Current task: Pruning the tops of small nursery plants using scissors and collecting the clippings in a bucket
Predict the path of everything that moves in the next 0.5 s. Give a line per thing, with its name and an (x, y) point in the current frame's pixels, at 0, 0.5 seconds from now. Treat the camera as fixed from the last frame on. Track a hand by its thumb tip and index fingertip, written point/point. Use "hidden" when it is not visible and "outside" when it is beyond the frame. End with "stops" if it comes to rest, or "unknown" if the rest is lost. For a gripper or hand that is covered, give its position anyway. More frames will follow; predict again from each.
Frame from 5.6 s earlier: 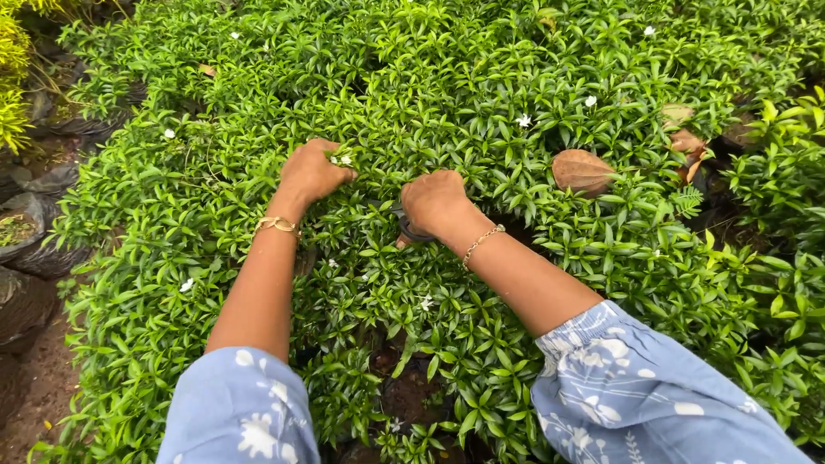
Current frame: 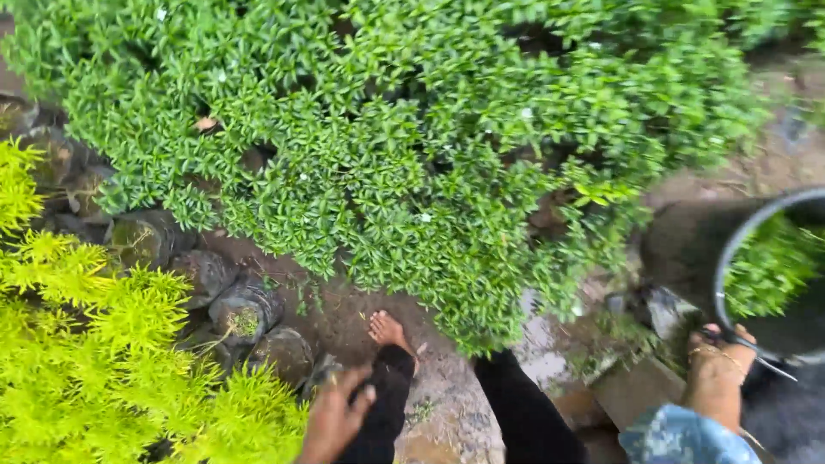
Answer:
dark-handled scissors: (740, 345) (586, 281)
black plastic bucket: (767, 273) (650, 246)
left hand: (371, 397)/(372, 375) (409, 245)/(410, 234)
right hand: (736, 319)/(734, 334) (572, 278)/(579, 264)

